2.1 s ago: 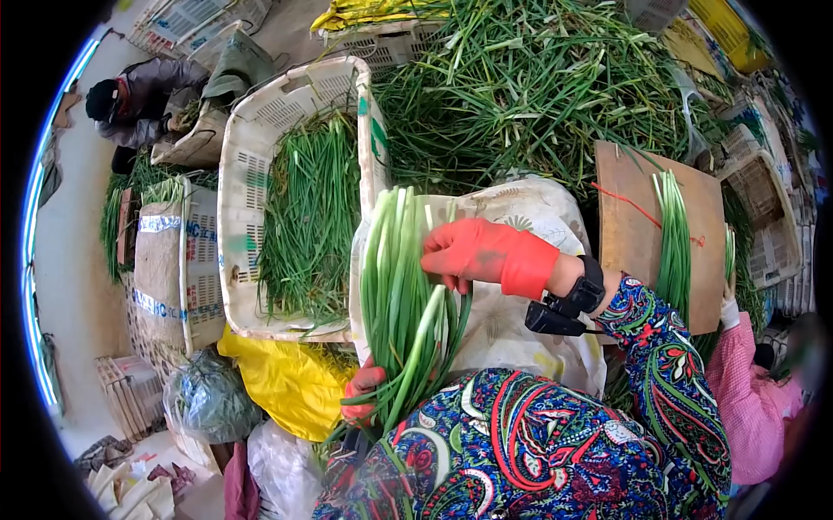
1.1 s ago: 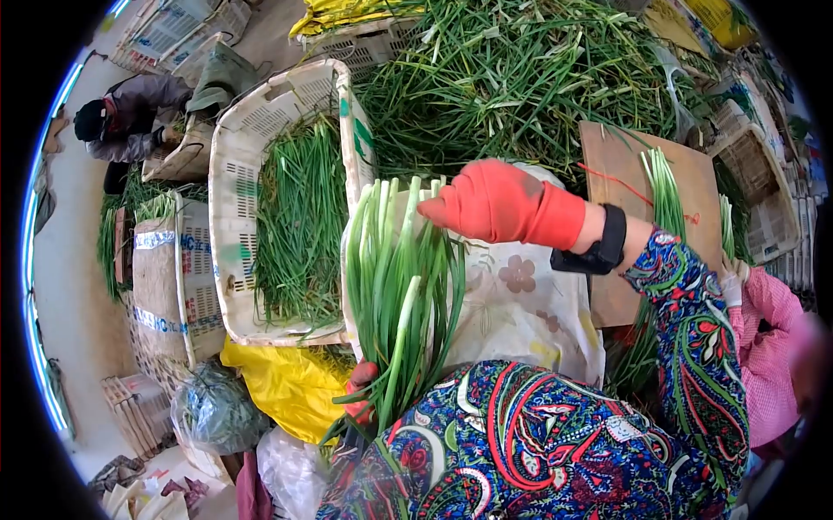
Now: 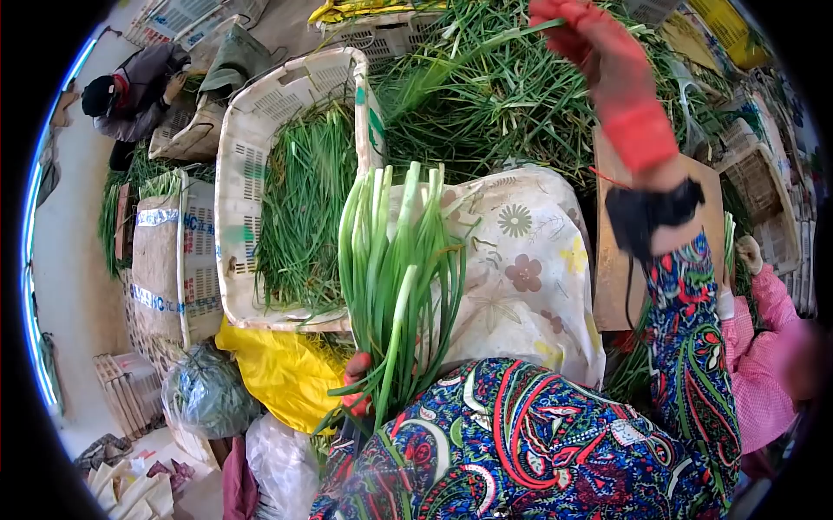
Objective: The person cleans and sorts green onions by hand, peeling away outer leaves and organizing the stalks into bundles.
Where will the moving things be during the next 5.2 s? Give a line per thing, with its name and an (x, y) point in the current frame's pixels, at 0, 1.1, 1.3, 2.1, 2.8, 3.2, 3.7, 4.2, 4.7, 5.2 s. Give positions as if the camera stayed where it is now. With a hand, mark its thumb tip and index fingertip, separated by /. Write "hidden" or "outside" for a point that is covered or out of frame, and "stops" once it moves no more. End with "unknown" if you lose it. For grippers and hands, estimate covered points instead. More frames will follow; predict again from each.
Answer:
bunch of green onions: (398, 276) (397, 272) (395, 270) (395, 274) (408, 272) (423, 266) (441, 253) (550, 3) outside (433, 145)
left hand: (350, 354)/(395, 328) (352, 350)/(400, 329) (356, 350)/(396, 321) (372, 356)/(398, 315) (377, 370)/(379, 334) (390, 365)/(380, 322) (421, 314)/(418, 276) (460, 45)/outside (414, 172)/(425, 147) (398, 248)/(423, 242)
right hand: (571, 20)/(547, 10) (468, 243)/(467, 219) (453, 293)/(462, 282) (416, 273)/(422, 285) (501, 124)/(485, 116) (507, 164)/(424, 165) (457, 98)/(410, 97) unknown

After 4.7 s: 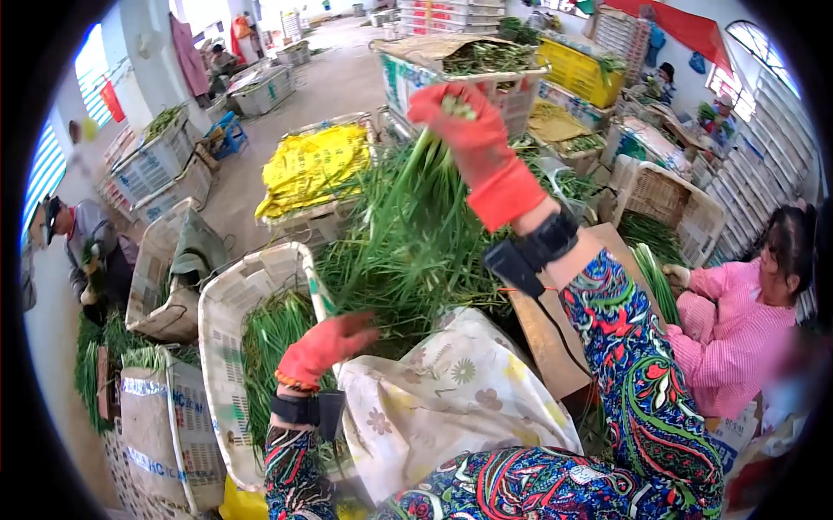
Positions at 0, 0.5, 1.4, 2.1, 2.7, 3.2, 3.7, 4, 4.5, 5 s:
bunch of green onions: (419, 214) (380, 316) (379, 311) (343, 360) (336, 365) (352, 362) (341, 364) (345, 342) (364, 385) (369, 400)
left hand: (374, 335)/(375, 318) (377, 387)/(392, 379) (390, 376)/(369, 360) (374, 429)/(382, 420) (366, 434)/(372, 424) (392, 447)/(391, 436) (374, 435)/(377, 429) (386, 416)/(381, 410) (367, 484)/(357, 473) (365, 477)/(353, 465)
right hand: (415, 115)/(417, 112) (380, 421)/(370, 411) (375, 358)/(366, 361) (395, 355)/(382, 337) (417, 325)/(405, 334) (367, 371)/(368, 375) (408, 259)/(400, 268) (375, 385)/(376, 400) (422, 253)/(412, 258) (373, 381)/(374, 372)

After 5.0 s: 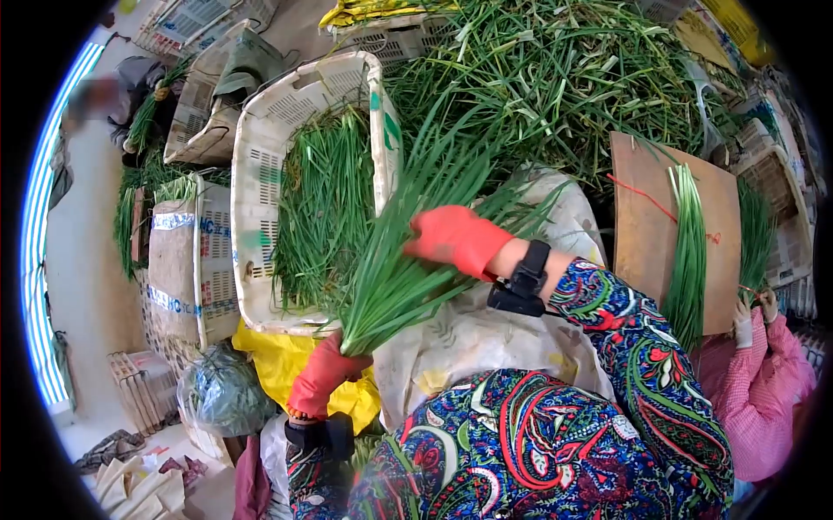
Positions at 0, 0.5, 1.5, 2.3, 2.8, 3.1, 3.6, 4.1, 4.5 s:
bunch of green onions: (404, 260) (374, 262) (395, 264) (399, 284) (762, 233) (748, 257) (701, 257) (696, 253) (696, 243)
red string: (655, 203) (655, 203) (655, 203) (655, 203) (655, 203) (655, 203) (655, 203) (670, 214) (666, 228)
left hand: (369, 359)/(361, 337) (270, 310)/(296, 263) (321, 368)/(331, 354) (309, 428)/(322, 398) (467, 204)/(489, 188) (626, 207)/(636, 186) (682, 219)/(712, 207) (658, 209)/(660, 203) (661, 226)/(659, 220)
right hand: (415, 240)/(420, 226) (556, 120)/(562, 58) (343, 377)/(280, 343) (380, 316)/(327, 299) (763, 266)/(784, 223) (742, 272)/(757, 251) (680, 235)/(721, 228) (682, 237)/(716, 225) (676, 233)/(717, 216)

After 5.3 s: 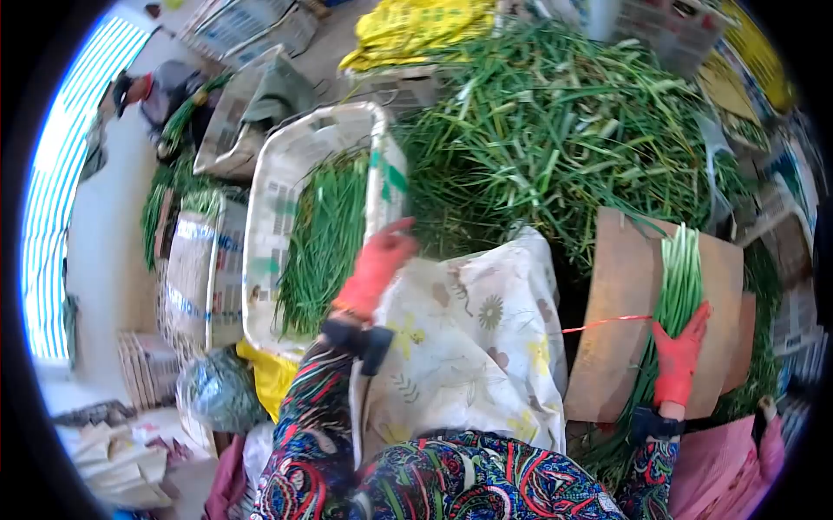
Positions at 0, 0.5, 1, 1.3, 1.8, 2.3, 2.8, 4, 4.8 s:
bunch of green onions: (674, 312) (618, 368) stops
bunch of green onions: hidden hidden hidden hidden (363, 192) (322, 191) (323, 203) (256, 307) (380, 335)
white plastic basket: (323, 231) (323, 231) (309, 224) (323, 210) (334, 211) (326, 236) stops
left hand: (410, 245)/(408, 226) (289, 301)/(291, 292) (345, 219)/(338, 211) (373, 196)/(344, 184) (358, 199)/(346, 172) (328, 210)/(298, 197) (351, 222)/(319, 204) (193, 310)/(219, 249) (350, 323)/(406, 338)
right hand: (661, 324)/(710, 302) (453, 260)/(461, 233) (344, 193)/(343, 189) (343, 191)/(339, 185) (344, 189)/(338, 182) (340, 151)/(354, 144) (313, 184)/(311, 180) (243, 248)/(255, 197) (400, 213)/(392, 212)

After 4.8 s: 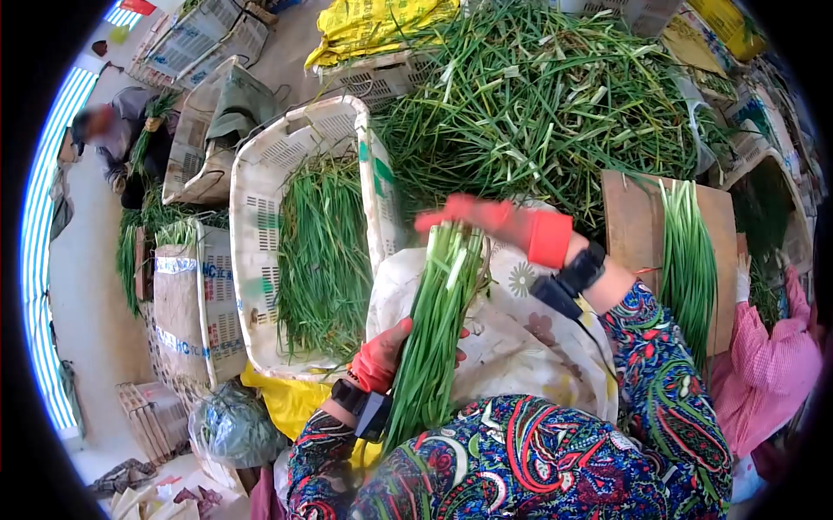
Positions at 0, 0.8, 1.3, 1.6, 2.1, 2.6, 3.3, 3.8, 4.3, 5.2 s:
bunch of green onions: (433, 325) (420, 359) (417, 357) (405, 356) (405, 352) (397, 349) (403, 346) (405, 347) (405, 340) (416, 335)
broad-leaf weed: hidden (445, 412) (447, 385) (465, 242) (507, 66) stops
left hand: (404, 319)/(456, 323) (425, 352)/(437, 316) (410, 362)/(431, 331) (396, 366)/(420, 343) (400, 349)/(418, 321) (393, 334)/(410, 311) (418, 329)/(416, 302) (404, 326)/(422, 310) (420, 329)/(417, 303) (430, 322)/(382, 258)
right hand: (435, 194)/(417, 197) (441, 296)/(452, 299) (462, 238)/(458, 237) (529, 120)/(514, 131) (513, 117)/(495, 108) (429, 223)/(435, 187) (415, 303)/(423, 308) (424, 307)/(426, 318) (436, 272)/(431, 292) (418, 271)/(406, 263)

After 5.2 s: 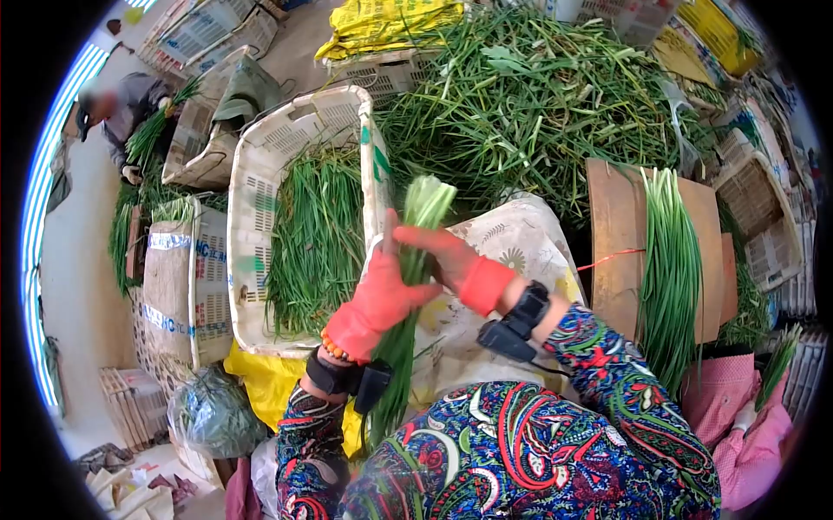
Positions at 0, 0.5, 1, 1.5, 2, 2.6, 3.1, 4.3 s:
bunch of green onions: (406, 292) (412, 291) (406, 302) (406, 303) (411, 304) (404, 301) (403, 304) (421, 309)
left hand: (420, 278)/(378, 212) (406, 328)/(425, 297) (409, 326)/(406, 288) (409, 328)/(400, 289) (414, 327)/(401, 285) (389, 320)/(406, 304) (399, 339)/(409, 322) (421, 354)/(410, 311)
right hand: (412, 227)/(400, 224) (459, 185)/(441, 164) (422, 218)/(436, 230) (578, 56)/(558, 56) (418, 241)/(429, 258) (449, 227)/(446, 231) (444, 243)/(453, 246) (497, 131)/(504, 113)

